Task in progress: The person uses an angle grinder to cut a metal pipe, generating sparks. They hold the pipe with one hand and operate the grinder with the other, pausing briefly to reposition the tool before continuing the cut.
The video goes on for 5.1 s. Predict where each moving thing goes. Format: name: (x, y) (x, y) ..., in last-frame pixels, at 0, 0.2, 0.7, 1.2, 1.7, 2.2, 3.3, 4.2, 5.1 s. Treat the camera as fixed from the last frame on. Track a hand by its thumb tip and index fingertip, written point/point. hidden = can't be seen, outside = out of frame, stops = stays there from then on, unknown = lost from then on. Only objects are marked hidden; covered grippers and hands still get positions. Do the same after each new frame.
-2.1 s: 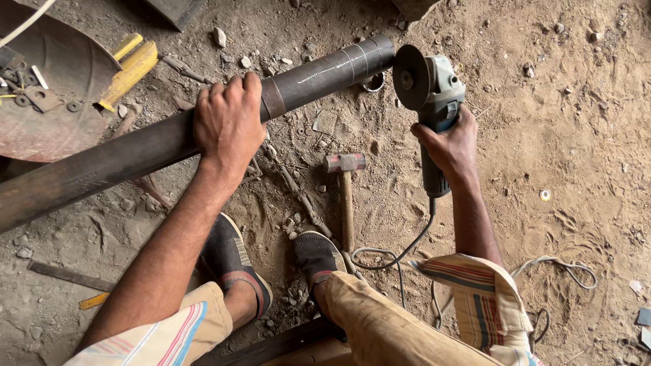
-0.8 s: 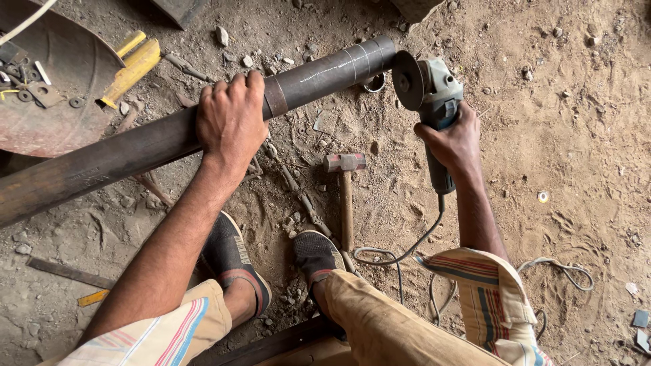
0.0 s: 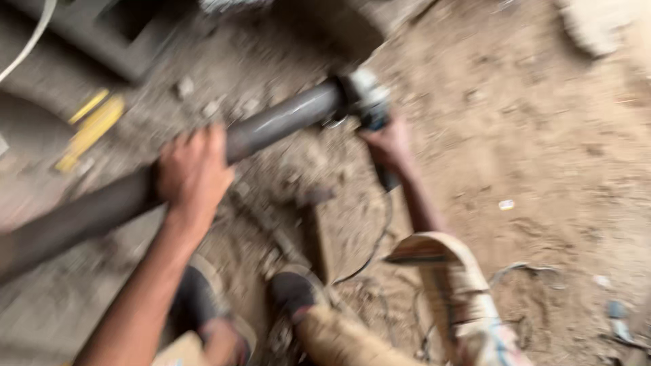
corded angle grinder: (372, 118) (366, 119) (369, 116) (367, 114) (368, 112) (382, 116) (389, 145) (390, 131) (390, 124)
left hand: (221, 166)/(212, 131) (217, 160)/(208, 131) (228, 163)/(208, 125) (226, 159)/(209, 122) (224, 159)/(210, 120) (223, 159)/(212, 123) (234, 168)/(218, 139) (232, 158)/(219, 132) (241, 163)/(216, 130)
right hand: (358, 134)/(372, 112) (354, 134)/(365, 117) (359, 135)/(370, 118) (355, 133)/(369, 117) (354, 131)/(366, 120) (367, 134)/(378, 123) (372, 163)/(391, 149) (376, 152)/(389, 138) (376, 147)/(388, 136)

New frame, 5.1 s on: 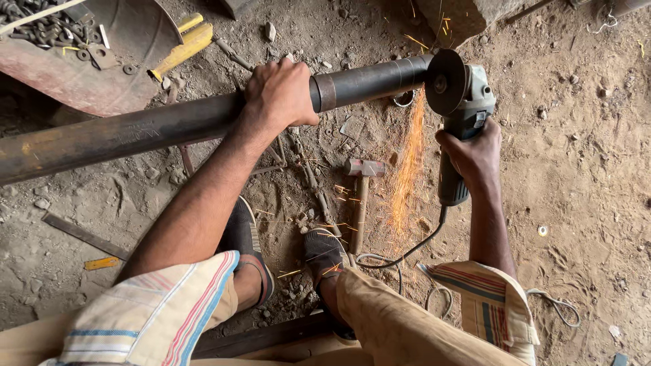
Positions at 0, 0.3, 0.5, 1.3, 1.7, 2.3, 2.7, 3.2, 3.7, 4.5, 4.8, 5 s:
corded angle grinder: (463, 119) (461, 123) (466, 118) (469, 114) (470, 112) (469, 113) (469, 113) (470, 117) (470, 116) (470, 110) (470, 114) (468, 138)
left hand: (307, 120)/(292, 82) (308, 119)/(296, 81) (310, 113)/(302, 77) (313, 123)/(303, 82) (315, 119)/(301, 80) (310, 116)/(301, 73) (317, 120)/(299, 79) (319, 120)/(305, 75) (317, 118)/(304, 70) (314, 119)/(307, 66) (315, 114)/(308, 67) (314, 110)/(312, 69)
right hand: (442, 138)/(456, 131) (441, 141)/(454, 133) (445, 137)/(458, 128) (447, 136)/(460, 127) (449, 135)/(462, 126) (448, 135)/(465, 125) (448, 135)/(460, 126) (448, 138)/(460, 130) (448, 138)/(462, 129) (450, 132)/(460, 123) (450, 138)/(461, 129) (448, 158)/(459, 149)

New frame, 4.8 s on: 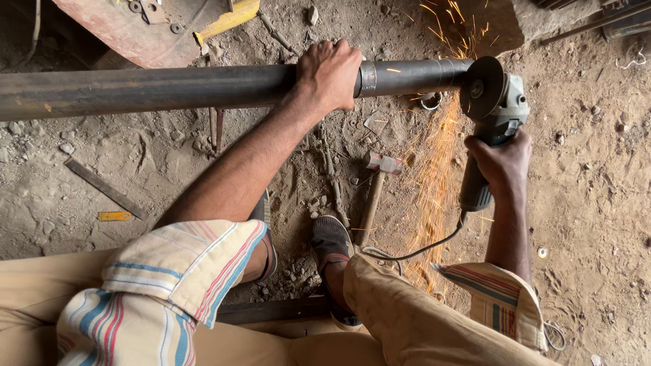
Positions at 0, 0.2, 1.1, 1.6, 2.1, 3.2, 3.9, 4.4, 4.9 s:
corded angle grinder: (495, 126) (489, 149) (489, 136) (489, 135) (491, 131) (490, 129) (489, 134) (490, 133) (493, 130)
left hand: (343, 104)/(345, 57) (343, 100)/(348, 60) (352, 105)/(344, 65) (352, 103)/(346, 60) (349, 93)/(344, 61) (351, 85)/(360, 43) (357, 76)/(363, 41) (355, 92)/(360, 39) (345, 89)/(350, 53)
right hand: (472, 147)/(483, 140) (466, 166)/(478, 158) (465, 150)/(485, 144) (465, 151)/(483, 144) (466, 147)/(482, 142) (468, 148)/(483, 140) (466, 153)/(477, 147) (467, 151)/(480, 143) (471, 150)/(482, 145)

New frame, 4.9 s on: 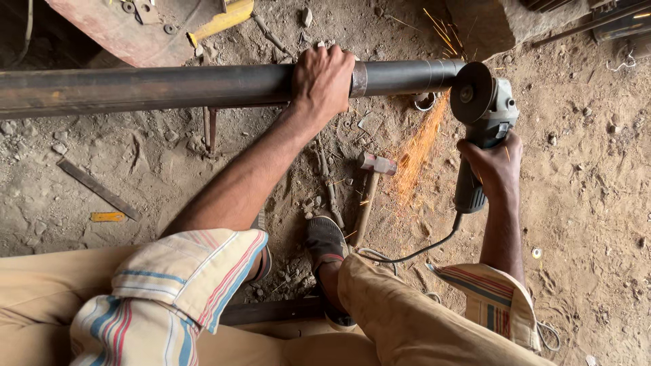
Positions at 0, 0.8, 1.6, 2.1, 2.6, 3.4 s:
long dark metal pipe: (260, 84) (260, 85) (261, 84) (260, 84) (248, 88) (249, 91)
corded angle grinder: (485, 130) (483, 131) (486, 127) (481, 133) (452, 210) (441, 199)
left hand: (339, 90)/(344, 54) (339, 80)/(347, 44) (343, 76)/(346, 43) (346, 81)/(350, 40) (335, 107)/(325, 74) (337, 108)/(323, 78)
right hand: (464, 150)/(475, 145) (461, 151)/(471, 145) (465, 146)/(477, 139) (462, 152)/(485, 140) (434, 218)/(441, 216) (424, 209)/(441, 205)

